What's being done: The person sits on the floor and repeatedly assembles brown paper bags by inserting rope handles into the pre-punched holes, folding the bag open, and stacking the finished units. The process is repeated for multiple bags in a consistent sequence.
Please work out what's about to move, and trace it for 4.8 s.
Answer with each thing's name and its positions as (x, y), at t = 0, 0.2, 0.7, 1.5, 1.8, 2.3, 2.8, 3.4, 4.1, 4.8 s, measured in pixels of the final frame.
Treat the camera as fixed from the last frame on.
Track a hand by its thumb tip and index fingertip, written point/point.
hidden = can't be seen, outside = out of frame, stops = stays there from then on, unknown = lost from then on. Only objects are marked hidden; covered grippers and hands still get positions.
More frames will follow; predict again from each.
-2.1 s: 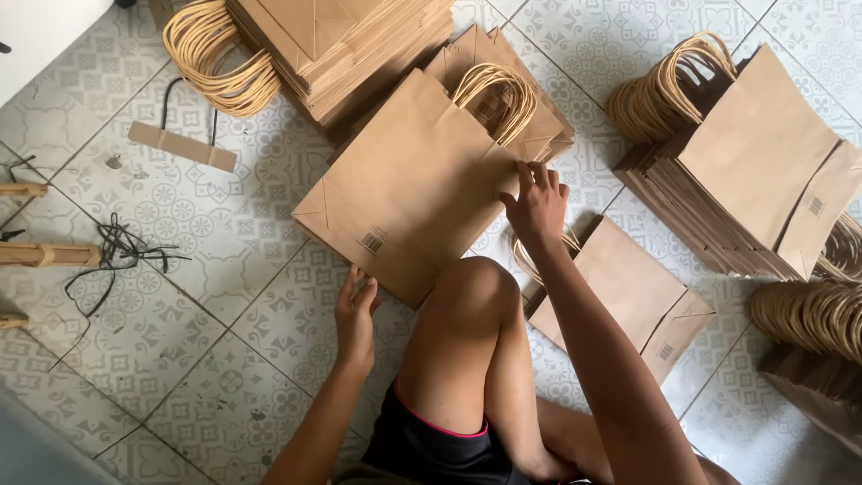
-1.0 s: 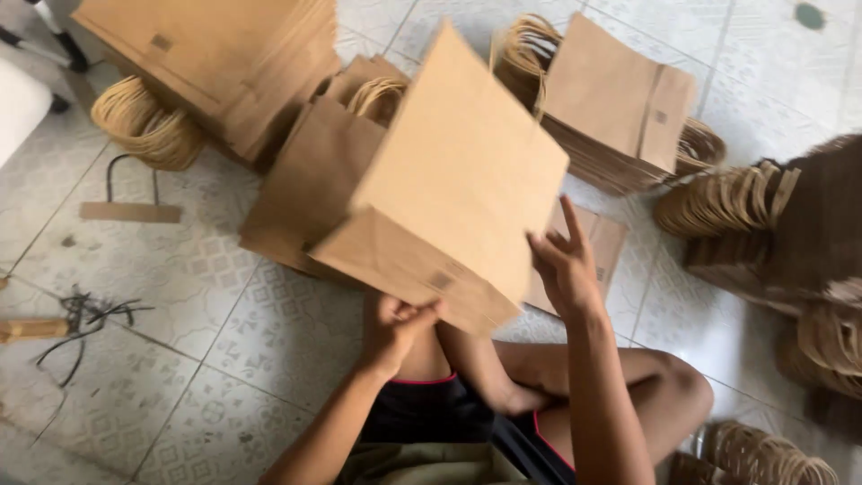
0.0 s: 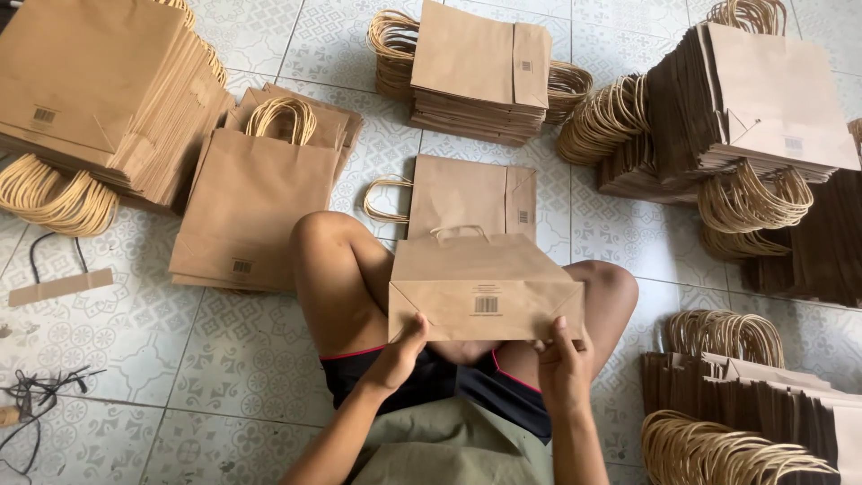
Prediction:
brown paper bag with rope handles: (482, 280) (513, 305) (477, 294) (497, 275) (479, 326) (483, 326) (477, 354) (493, 350) (499, 320) (505, 392)
left hand: (420, 322)/(440, 314) (450, 338)/(467, 355) (410, 346)/(395, 372) (359, 347)/(356, 279) (416, 331)/(398, 295) (440, 320)/(422, 300) (441, 362)/(440, 353) (445, 389)/(453, 383) (445, 424)/(468, 386) (430, 453)/(447, 452)
right hand: (565, 321)/(553, 316) (485, 344)/(473, 344) (638, 325)/(573, 317) (603, 275)/(617, 250) (562, 336)/(570, 313) (543, 356)/(564, 313) (545, 367)/(527, 340) (531, 296)/(507, 288) (605, 236)/(583, 220) (564, 377)/(546, 354)

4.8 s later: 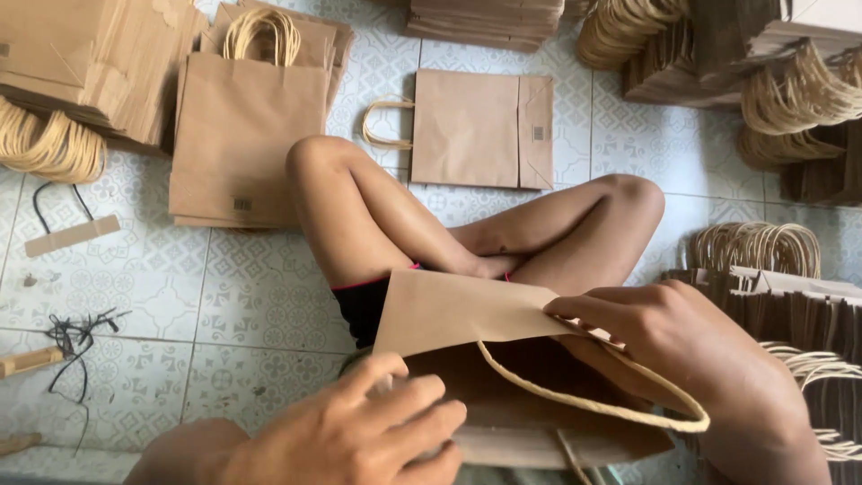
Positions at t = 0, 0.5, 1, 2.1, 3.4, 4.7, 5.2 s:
brown paper bag with rope handles: (512, 364) (499, 340) (499, 345) (471, 126) (474, 108) (512, 70) (493, 76)
small stack of brown paper bags: (482, 129) (482, 129) (482, 129) hidden hidden (509, 53) (495, 64)
left hand: (428, 436)/(446, 436) (411, 434)/(358, 358) (410, 394)/(370, 366) (420, 234)/(398, 204) (342, 87)/(338, 76) (359, 49)/(358, 38) (359, 53)/(349, 61)
right hand: (579, 343)/(558, 317) (657, 464)/(592, 306) (629, 394)/(649, 370) (587, 261)/(554, 215) (545, 117)/(551, 116) (565, 91)/(583, 78) (550, 105)/(557, 95)

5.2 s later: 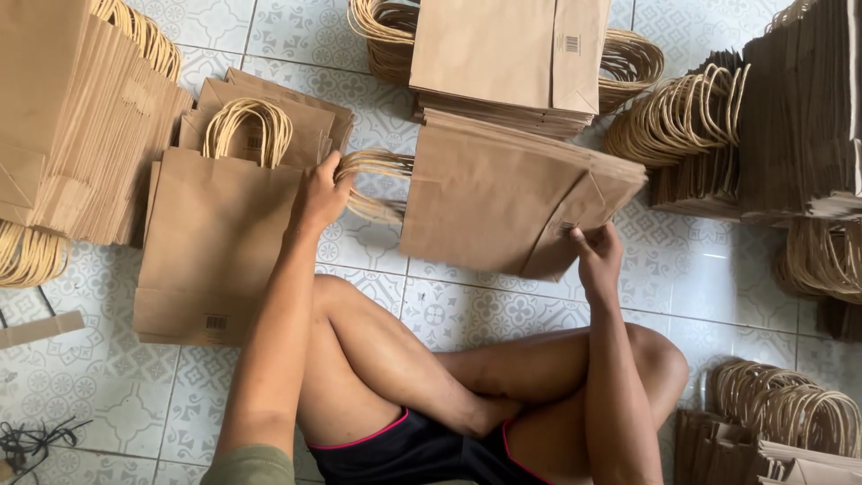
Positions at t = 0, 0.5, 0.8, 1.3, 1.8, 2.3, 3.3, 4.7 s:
brown paper bag with rope handles: (512, 205) (473, 226) stops
brown paper bag with rope handles: (222, 247) (222, 247) (222, 247) (222, 247) (222, 247) (209, 256) (500, 370) (558, 430)
small stack of brown paper bags: (516, 197) (473, 226) stops
left hand: (357, 174)/(345, 179) (385, 192)/(355, 159) (422, 242)/(412, 221) (341, 226)/(338, 200) (144, 335)/(116, 332) (122, 335)/(97, 332) (399, 474)/(402, 429) outside
right hand: (576, 233)/(585, 221) (563, 227)/(586, 229) (552, 237)/(574, 235) (473, 235)/(481, 219) (267, 230)/(302, 211) (252, 226)/(278, 206) (670, 465)/(632, 383) (681, 457)/(698, 436)

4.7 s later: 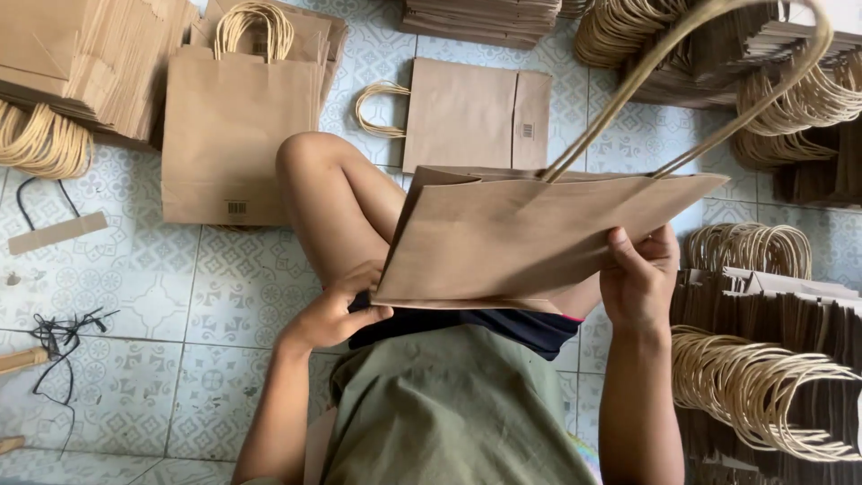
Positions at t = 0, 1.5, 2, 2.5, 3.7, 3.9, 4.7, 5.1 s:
brown paper bag with rope handles: (519, 240) (483, 276) (494, 270) (517, 244) (498, 299) (491, 288) (507, 253) (480, 256)
left hand: (389, 307)/(402, 295) (432, 262)/(430, 277) (460, 292)/(462, 306) (460, 322)/(469, 317) (410, 297)/(369, 219) (390, 284)/(321, 215) (410, 279)/(394, 255) (391, 317)/(375, 280)
right hand: (622, 236)/(634, 216) (585, 278)/(581, 277) (537, 255)/(541, 263) (603, 179)/(606, 139) (701, 285)/(616, 215) (642, 307)/(672, 253) (568, 284)/(604, 272) (508, 328)/(535, 307)

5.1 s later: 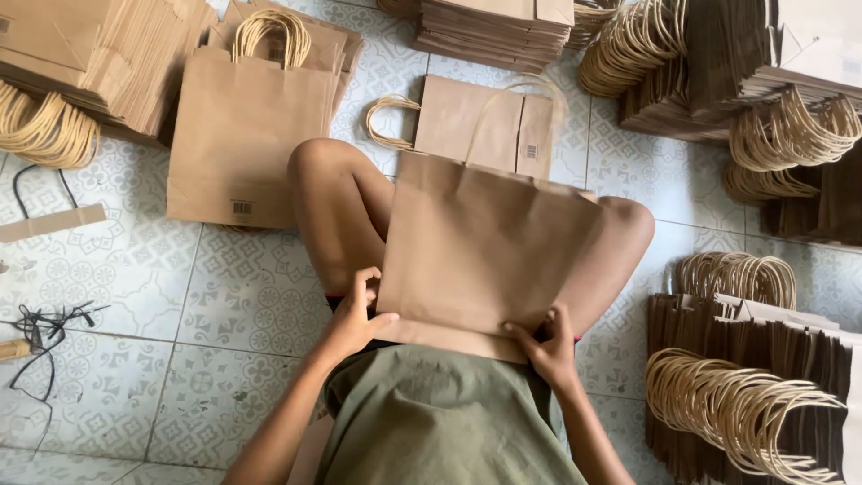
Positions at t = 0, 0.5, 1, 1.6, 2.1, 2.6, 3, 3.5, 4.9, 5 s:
brown paper bag with rope handles: (482, 259) (460, 247) (479, 139) (495, 150) (490, 119) (488, 142) (486, 156) (522, 110) (482, 140) (479, 140)
small stack of brown paper bags: (485, 131) (485, 131) (485, 131) (485, 131) (485, 131) (485, 131) (485, 137) (523, 86) (482, 136) (479, 138)
left hand: (392, 317)/(377, 279) (389, 242)/(372, 217) (414, 168)/(405, 173) (357, 88)/(354, 79) (352, 75)/(349, 67) (384, 110)/(370, 86) (380, 122)/(370, 121) (367, 46)/(374, 33) (412, 122)/(405, 118) (416, 129)/(409, 120)
right hand: (508, 331)/(535, 311) (532, 307)/(557, 283) (535, 241)/(543, 219) (557, 163)/(579, 151) (549, 119)/(566, 109) (531, 131)/(559, 127) (520, 131)/(546, 136) (572, 109)/(588, 109) (530, 138)/(554, 134) (529, 139)/(552, 133)

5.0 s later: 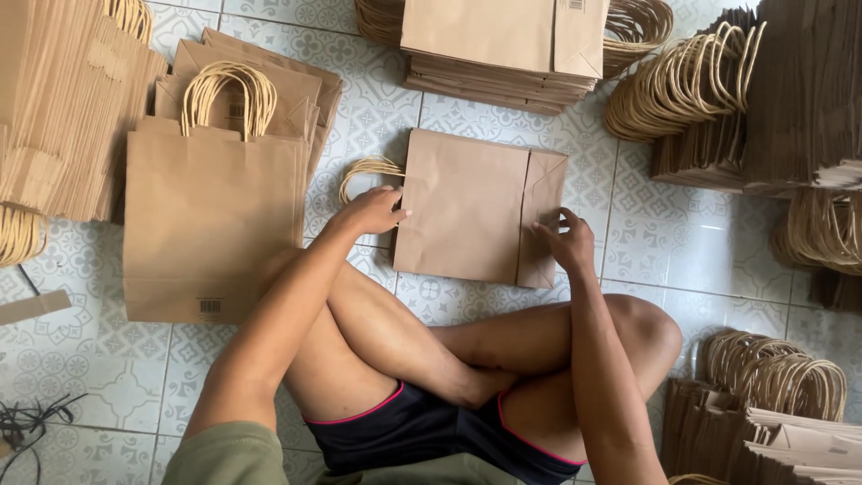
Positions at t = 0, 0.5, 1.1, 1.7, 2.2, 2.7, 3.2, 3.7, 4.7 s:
brown paper bag with rope handles: (214, 222) (214, 222) (214, 222) (218, 245) (178, 250) (459, 285) (477, 339) (500, 348) (509, 391)
left hand: (407, 212)/(400, 193) (295, 209)/(293, 183) (191, 358)/(190, 352) (206, 356)/(209, 350) (202, 384)/(156, 372) (361, 396)/(390, 367) (414, 420)/(434, 395) (441, 422)/(453, 398) outside
right hand: (535, 223)/(562, 212) (492, 212)/(504, 199) (249, 204)/(247, 175) (264, 223)/(252, 168) (258, 204)/(274, 177) (622, 305)/(624, 269) (541, 453)/(563, 395) (555, 469)/(511, 479) (645, 414)/(593, 381)

